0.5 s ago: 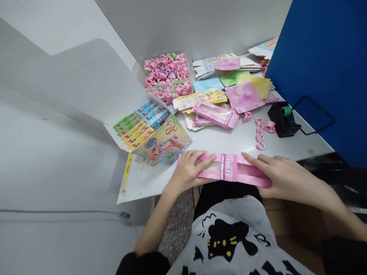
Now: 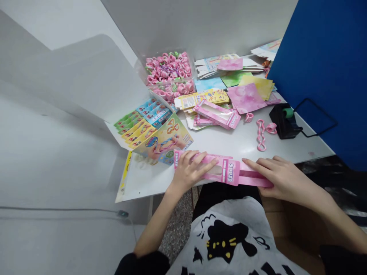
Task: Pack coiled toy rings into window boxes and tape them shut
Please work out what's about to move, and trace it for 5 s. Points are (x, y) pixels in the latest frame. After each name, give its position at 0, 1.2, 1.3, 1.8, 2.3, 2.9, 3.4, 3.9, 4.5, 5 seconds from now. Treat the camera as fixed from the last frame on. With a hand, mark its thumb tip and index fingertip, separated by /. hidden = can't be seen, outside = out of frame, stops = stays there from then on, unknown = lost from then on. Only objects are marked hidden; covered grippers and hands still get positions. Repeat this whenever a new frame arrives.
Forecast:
pink window box: (206, 167) (204, 170) (205, 169) (209, 168) (198, 168) (198, 165) (199, 166) (196, 167) stops
pink cardboard insert tray: (252, 175) (244, 178) (244, 176) (243, 179) (239, 161) (238, 156) (239, 158) (236, 156) stops
pink wavy toy loop: (261, 135) (261, 135) (261, 135) (261, 135) (261, 135) (261, 135) (261, 135) (261, 129) (263, 142) (281, 148)
left hand: (205, 165)/(216, 160) (212, 176)/(207, 165) (213, 176)/(209, 165) (217, 177)/(219, 163) (215, 173)/(214, 150) (217, 172)/(219, 158) (228, 154)/(225, 152) (224, 153)/(224, 149) (222, 160)/(227, 156) (223, 170)/(215, 149)
right hand: (263, 180)/(243, 161) (267, 187)/(230, 171) (265, 186)/(229, 168) (258, 178)/(235, 164) (243, 165)/(233, 144) (261, 147)/(263, 148) (242, 149)/(240, 145) (252, 143)/(252, 138) (266, 155)/(269, 151) (302, 149)/(304, 148)

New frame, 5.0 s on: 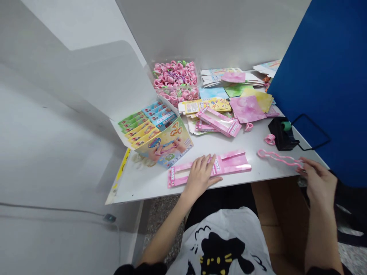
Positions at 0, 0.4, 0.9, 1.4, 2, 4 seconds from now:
pink window box: (194, 172) (195, 172) (198, 174) (203, 174) (218, 175) (214, 164)
pink cardboard insert tray: (235, 163) (235, 163) (240, 169) (248, 175) hidden hidden
pink wavy toy loop: (281, 159) (260, 163) (239, 168) (245, 175) (218, 175) (213, 162)
left hand: (221, 177)/(215, 156) (221, 177)/(217, 158) (224, 182)/(221, 161) (229, 188)/(226, 164) (245, 196)/(243, 167) (305, 210)/(297, 216)
right hand: (300, 161)/(302, 160) (277, 158)/(279, 156) (250, 162)/(252, 164) (254, 172)/(255, 170) (242, 178)/(238, 172) unknown

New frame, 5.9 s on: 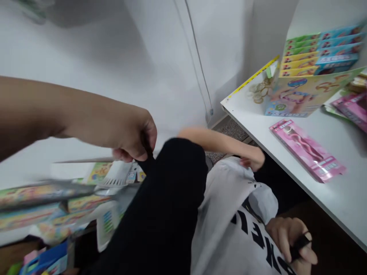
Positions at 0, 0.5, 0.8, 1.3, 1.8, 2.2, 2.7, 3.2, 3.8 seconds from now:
left hand: (132, 157)/(141, 148) (168, 131)/(169, 128) (183, 130)/(186, 129) (201, 130)/(198, 129) unknown

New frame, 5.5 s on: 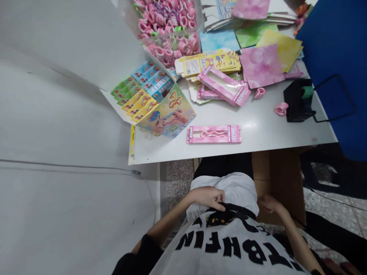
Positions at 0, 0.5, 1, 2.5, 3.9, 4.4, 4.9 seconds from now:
left hand: (223, 214)/(223, 205) (237, 218)/(236, 210) (236, 215)/(235, 209) (212, 214)/(213, 211) (244, 214)/(241, 211) (236, 186)/(235, 189) (233, 168)/(234, 169)

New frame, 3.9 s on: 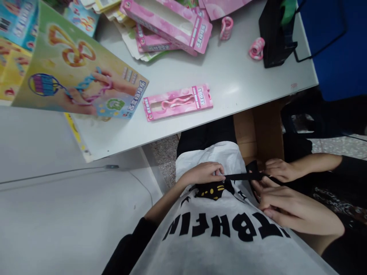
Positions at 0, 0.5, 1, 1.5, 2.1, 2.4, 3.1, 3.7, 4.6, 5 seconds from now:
left hand: (225, 179)/(223, 177) (216, 155)/(215, 158) (207, 138)/(209, 140) (213, 148)/(216, 149) (224, 184)/(222, 179) (214, 183)/(217, 181) (196, 192)/(198, 187) (190, 194)/(191, 193) (177, 200)/(177, 200) (187, 204)/(185, 205)
right hand: (262, 212)/(268, 221) (262, 206)/(270, 217) (259, 141)/(252, 135) (251, 154)/(246, 154) (240, 174)/(235, 176) (243, 176)/(237, 176) stops

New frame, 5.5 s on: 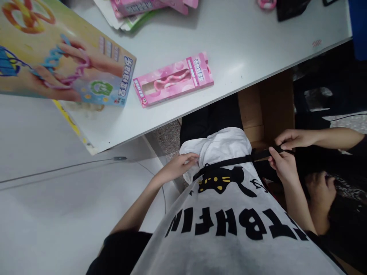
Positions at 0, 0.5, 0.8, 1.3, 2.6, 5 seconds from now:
left hand: (198, 160)/(200, 160) (201, 167)/(198, 167) (198, 178)/(199, 171) (194, 178)/(198, 172) (256, 155)/(249, 162) (236, 169)/(232, 163)
right hand: (267, 147)/(271, 157) (270, 143)/(276, 153) (255, 160)/(254, 158) (252, 162)/(254, 159) (267, 134)/(272, 146) (295, 144)/(307, 154)

